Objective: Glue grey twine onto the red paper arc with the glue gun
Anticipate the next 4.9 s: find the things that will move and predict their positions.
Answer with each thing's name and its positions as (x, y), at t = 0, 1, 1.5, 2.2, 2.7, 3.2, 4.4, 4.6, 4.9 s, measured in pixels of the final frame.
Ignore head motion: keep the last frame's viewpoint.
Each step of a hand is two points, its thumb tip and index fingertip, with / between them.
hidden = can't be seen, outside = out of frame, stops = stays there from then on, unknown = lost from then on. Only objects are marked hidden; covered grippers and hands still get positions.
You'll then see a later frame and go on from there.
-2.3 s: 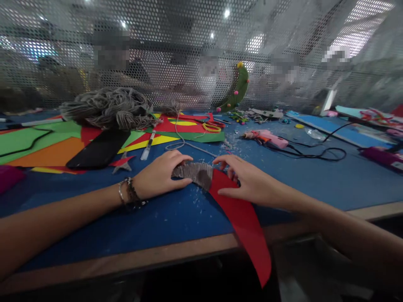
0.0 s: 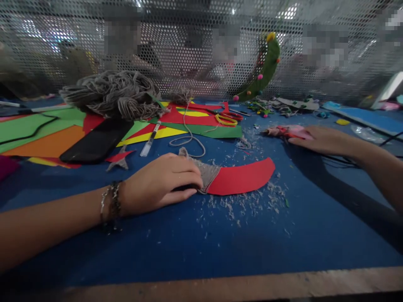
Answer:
red paper arc partly wrapped in grey twine: (230, 180) (228, 179) (229, 179) (225, 183) (223, 185) (224, 186) (225, 181) stops
pink hot glue gun: (293, 133) (276, 121) (275, 122) (247, 149) (243, 153) (242, 153) (248, 143) (249, 142) (251, 141)
left hand: (196, 187)/(198, 191) (191, 189)/(203, 190) (188, 193)/(203, 193) (184, 197)/(199, 189) (184, 195)/(199, 189) stops
right hand: (285, 138)/(298, 143) (273, 139)/(283, 128) (272, 140)/(282, 131) (252, 172)/(253, 149) (249, 172)/(249, 148) (250, 171)/(246, 151) (257, 159)/(257, 148) (258, 157)/(258, 147) (259, 154)/(260, 147)

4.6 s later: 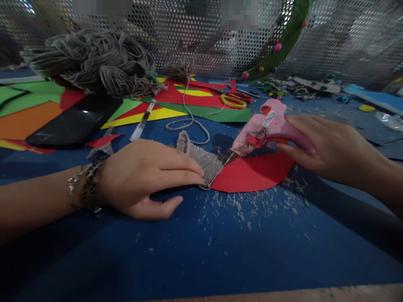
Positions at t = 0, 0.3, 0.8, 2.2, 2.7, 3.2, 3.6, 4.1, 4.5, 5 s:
red paper arc partly wrapped in grey twine: (237, 175) (237, 175) (239, 175) (229, 184) (231, 182) (230, 184) (234, 180) (233, 179) (235, 177) (234, 175)
pink hot glue gun: (266, 128) (269, 126) (287, 109) (314, 123) stops
left hand: (180, 192)/(204, 186) (179, 191)/(204, 186) (182, 189)/(207, 181) (188, 163)/(190, 164) (182, 157)/(187, 162) (175, 164)/(179, 174) (189, 200)/(208, 190) (190, 203)/(209, 193) (189, 189)/(210, 191) (185, 188)/(210, 191)
right hand: (278, 147)/(276, 134) (279, 143)/(277, 134) (290, 129)/(293, 120) (205, 165)/(194, 166) (205, 165)/(197, 169) (203, 167)/(201, 171) (211, 159)/(208, 162) (224, 163)/(225, 166) (229, 158)/(236, 166) (234, 157)/(247, 164)

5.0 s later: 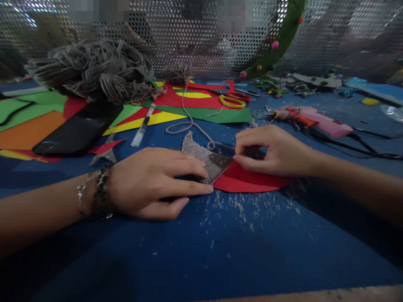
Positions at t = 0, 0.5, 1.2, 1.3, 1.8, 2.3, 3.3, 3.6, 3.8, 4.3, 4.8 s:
left hand: (186, 192)/(211, 194) (186, 195)/(208, 191) (188, 197)/(214, 192) (189, 196)/(214, 192) (190, 194)/(212, 191) (189, 198)/(210, 189) (189, 208)/(217, 195) (192, 213)/(210, 194) (192, 212)/(217, 194) (192, 213)/(211, 191) (195, 211)/(206, 189)

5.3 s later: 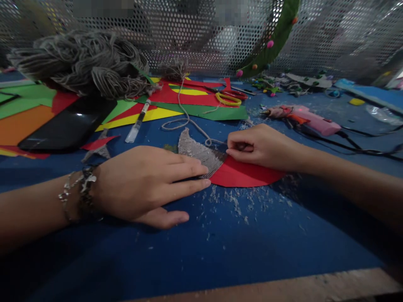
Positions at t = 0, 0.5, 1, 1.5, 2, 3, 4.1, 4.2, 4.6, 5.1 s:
left hand: (189, 209)/(206, 187) (194, 205)/(206, 186) (192, 207)/(208, 186) (189, 202)/(206, 187) (185, 200)/(209, 187) (188, 202)/(212, 188) (193, 204)/(209, 181) (193, 204)/(209, 182) (189, 199)/(207, 186) (190, 204)/(205, 187)

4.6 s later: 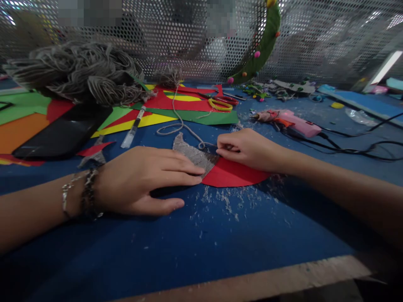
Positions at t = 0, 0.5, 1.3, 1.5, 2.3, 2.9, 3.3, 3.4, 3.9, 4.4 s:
left hand: (183, 199)/(200, 186) (184, 204)/(198, 188) (180, 215)/(204, 189) (177, 212)/(203, 187) (178, 209)/(201, 187) (175, 206)/(200, 188) (176, 201)/(201, 189) stops
right hand: (217, 152)/(228, 155) (217, 152)/(227, 157) (217, 151)/(224, 156) (216, 151)/(225, 155) (218, 153)/(224, 153) (216, 155)/(224, 154) (218, 153)/(223, 154) (219, 151)/(223, 155) (212, 160)/(223, 156) (212, 157)/(220, 156)

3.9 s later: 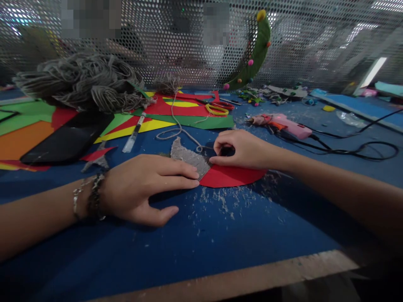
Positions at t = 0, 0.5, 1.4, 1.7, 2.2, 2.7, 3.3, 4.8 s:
red paper arc partly wrapped in grey twine: (217, 174) (217, 173) (218, 173) (218, 173) (218, 172) (217, 173) (219, 172) (226, 154)
strand of grey twine: (190, 137) (189, 137) (189, 137) (190, 136) (190, 136) (191, 136) (191, 134) (171, 131)
left hand: (175, 199)/(198, 191) (175, 199)/(198, 191) (175, 199)/(200, 191) (174, 200)/(199, 190) (172, 207)/(200, 189) (175, 200)/(199, 190) (181, 173)/(195, 153) (171, 158)/(188, 151)
right hand: (209, 163)/(220, 158) (209, 159)/(217, 159) (212, 157)/(217, 159) (213, 157)/(216, 158) (214, 156)/(217, 159) (213, 157)/(219, 159) (218, 149)/(211, 146) (285, 154)/(286, 184)

